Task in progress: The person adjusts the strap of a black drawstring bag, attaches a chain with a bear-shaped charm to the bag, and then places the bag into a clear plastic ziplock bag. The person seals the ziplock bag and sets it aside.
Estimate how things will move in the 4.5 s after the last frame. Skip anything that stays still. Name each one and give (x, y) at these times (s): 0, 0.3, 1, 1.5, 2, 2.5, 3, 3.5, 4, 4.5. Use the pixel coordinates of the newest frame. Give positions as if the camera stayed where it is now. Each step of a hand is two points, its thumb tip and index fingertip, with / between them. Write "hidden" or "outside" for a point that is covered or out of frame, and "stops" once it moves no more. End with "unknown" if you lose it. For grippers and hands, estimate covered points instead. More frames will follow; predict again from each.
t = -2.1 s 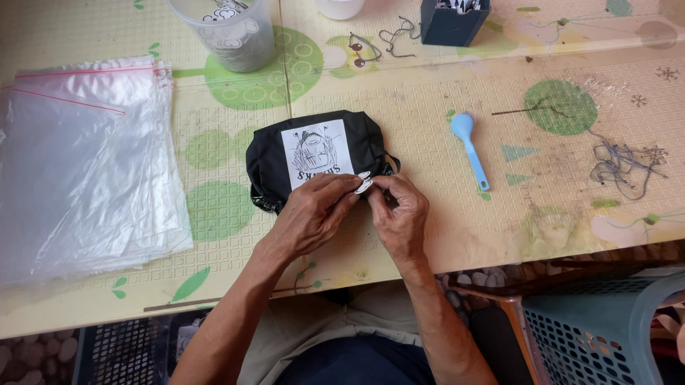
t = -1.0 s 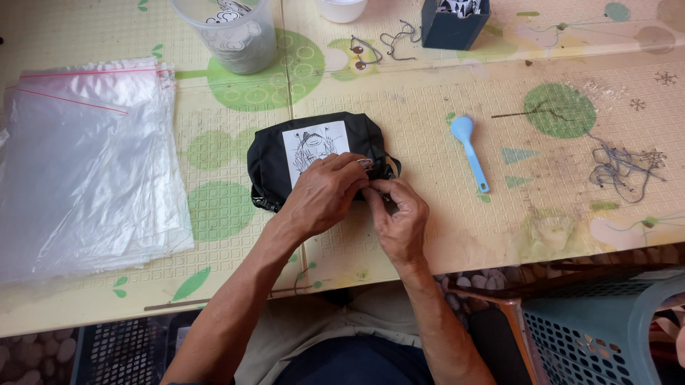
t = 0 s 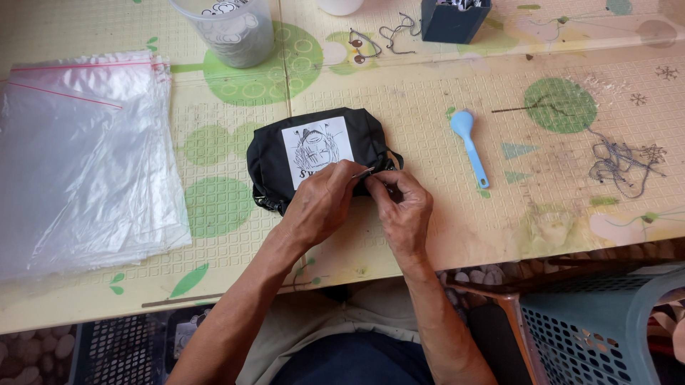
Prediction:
bear-like skull charm with chain: (362, 173) (363, 173) (365, 180) (363, 182) (363, 182) (364, 189) (366, 191) (371, 190) stops
left hand: (353, 180)/(360, 176) (352, 181)/(359, 176) (349, 185)/(365, 183) (355, 178)/(359, 176) (355, 195)/(369, 186) (358, 181)/(365, 180) (367, 184)/(370, 183) (373, 187)/(381, 185) (374, 185)/(377, 179) (375, 187)/(375, 181)
right hand: (370, 178)/(371, 177) (369, 178)/(371, 178) (369, 179)/(371, 178) (369, 183)/(369, 181) (384, 188)/(374, 183) (386, 196)/(377, 181) (388, 189)/(383, 185) (391, 196)/(386, 185) (394, 188)/(390, 187) (396, 192)/(388, 195)

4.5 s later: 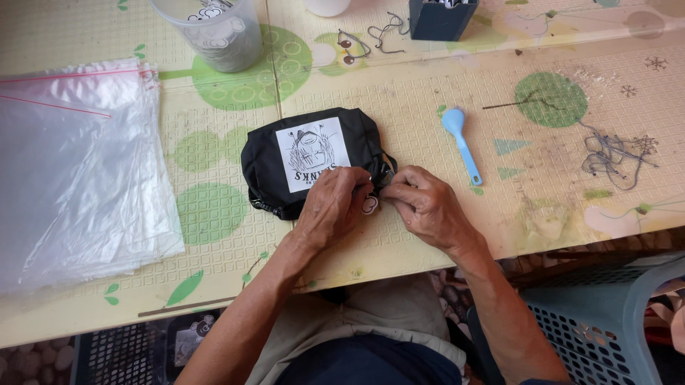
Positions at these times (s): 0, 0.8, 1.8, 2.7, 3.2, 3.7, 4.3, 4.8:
bear-like skull charm with chain: (365, 196) (365, 197) (374, 208) (384, 209) stops
left hand: (367, 188)/(367, 182) (366, 189)/(366, 182) (383, 193)/(385, 188) (381, 178)/(371, 168) (383, 186)/(375, 167) (380, 187)/(376, 167) (378, 186)/(370, 172) (378, 190)/(375, 179)
right hand: (388, 193)/(380, 196) (390, 192)/(380, 204) (391, 187)/(386, 190) (391, 183)/(393, 172) (392, 182)/(401, 171) (392, 186)/(394, 188) (393, 190)/(393, 185) (386, 189)/(392, 177)

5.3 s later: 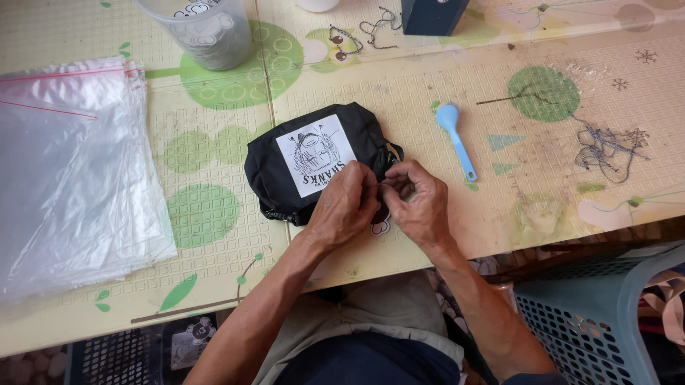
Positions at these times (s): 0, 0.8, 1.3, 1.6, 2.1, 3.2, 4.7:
bear-like skull charm with chain: (377, 210) (374, 208) (377, 208) (378, 208) (379, 210) (374, 207) (362, 208)
left hand: (378, 191)/(373, 181) (375, 182)/(367, 162) (376, 183)/(368, 164) (376, 185)/(367, 163) (375, 186)/(369, 170) (391, 231)/(365, 175) (364, 227)/(352, 210)

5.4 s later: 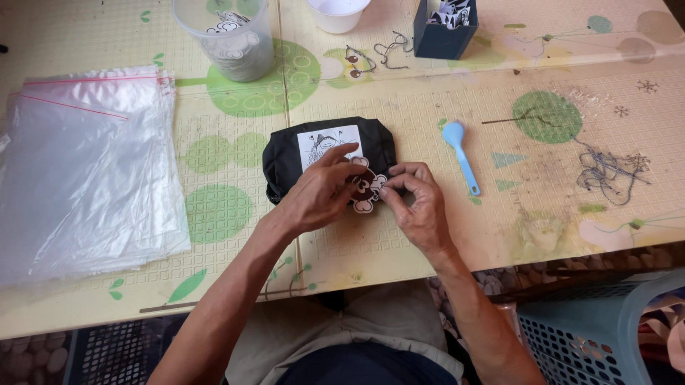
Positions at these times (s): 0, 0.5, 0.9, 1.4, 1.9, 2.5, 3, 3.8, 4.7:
bear-like skull charm with chain: (361, 185) (365, 185) (376, 180) (377, 178) (379, 175) (374, 175) stops
left hand: (352, 188)/(367, 171) (365, 184)/(350, 149) (378, 160)/(361, 136) (384, 165)/(379, 150) (384, 199)/(384, 193) (374, 196)/(360, 184) (370, 197)/(351, 193) (362, 192)/(369, 176) (357, 192)/(367, 169)
right hand: (383, 189)/(386, 190) (385, 188)/(387, 189) (386, 190)/(391, 190) (387, 191)/(393, 194) (386, 188)/(392, 191) (387, 194)/(393, 198) (393, 179)/(393, 179) (386, 150)/(378, 148) (406, 94)/(403, 90)

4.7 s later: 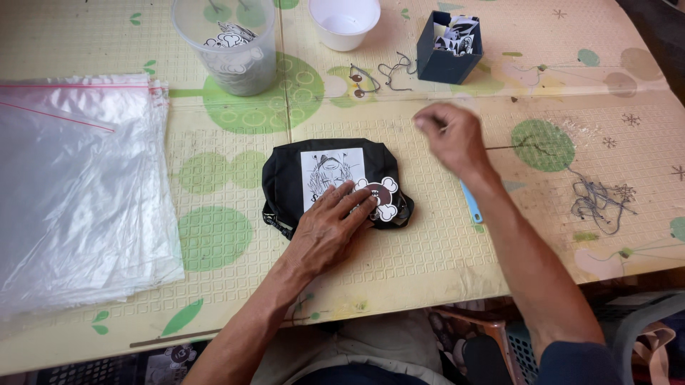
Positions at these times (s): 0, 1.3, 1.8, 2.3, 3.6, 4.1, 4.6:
bear-like skull charm with chain: (377, 199) (390, 207) (390, 207) (390, 207) (380, 210) (369, 237) (369, 237)
small round black-and-white sticker: hidden hidden (398, 132) (323, 180) (317, 175) stops
left hand: (365, 221)/(377, 198) (381, 222)/(376, 187) (358, 175)/(351, 163) (317, 173)/(303, 161) (318, 164)/(321, 147) (175, 194)/(163, 176) (71, 199)/(67, 199)
right hand: (416, 123)/(413, 117) (450, 22)/(456, 18) (419, 129)/(417, 135) (350, 189)/(346, 182) (382, 195)/(389, 171) (380, 181)/(394, 160) (309, 200)/(318, 179)

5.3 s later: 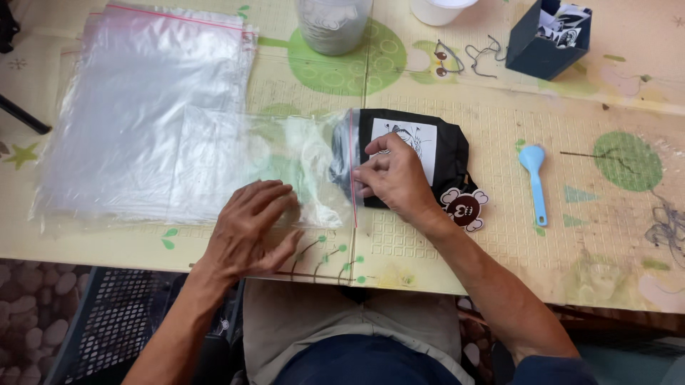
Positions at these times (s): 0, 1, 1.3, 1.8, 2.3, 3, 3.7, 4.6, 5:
black pouch with white printed patch: (401, 159) (401, 159) (405, 160) (451, 133) (415, 163) (393, 155) (387, 156) (350, 154) (334, 154)
bear-like skull charm with chain: (463, 209) (463, 209) (463, 209) (512, 207) (494, 212) (463, 207) (456, 208) (423, 206) (408, 201)
small round black-and-white sticker: (385, 146) (385, 146) (385, 146) (443, 121) (403, 152) (379, 143) (375, 144) (342, 141) (321, 139)
clear ziplock bag with red seal: (270, 167) (279, 157) (275, 151) (286, 147) (279, 150) (281, 149) (279, 148) (263, 147) (261, 146)
left hand: (300, 232)/(298, 202) (296, 145)/(299, 146) (303, 136)/(305, 131) (350, 135)/(347, 123) (342, 137)/(341, 126) (352, 142)/(351, 128) (348, 142)/(347, 129) (327, 94)/(320, 103) (332, 96)/(322, 105)
right hand: (356, 172)/(366, 150) (362, 170)/(365, 165) (372, 200)/(375, 185) (427, 157)/(426, 155) (403, 189)/(400, 197) (363, 181)/(367, 187) (454, 157)/(461, 148) (416, 159)/(415, 144) (396, 156)/(397, 142)

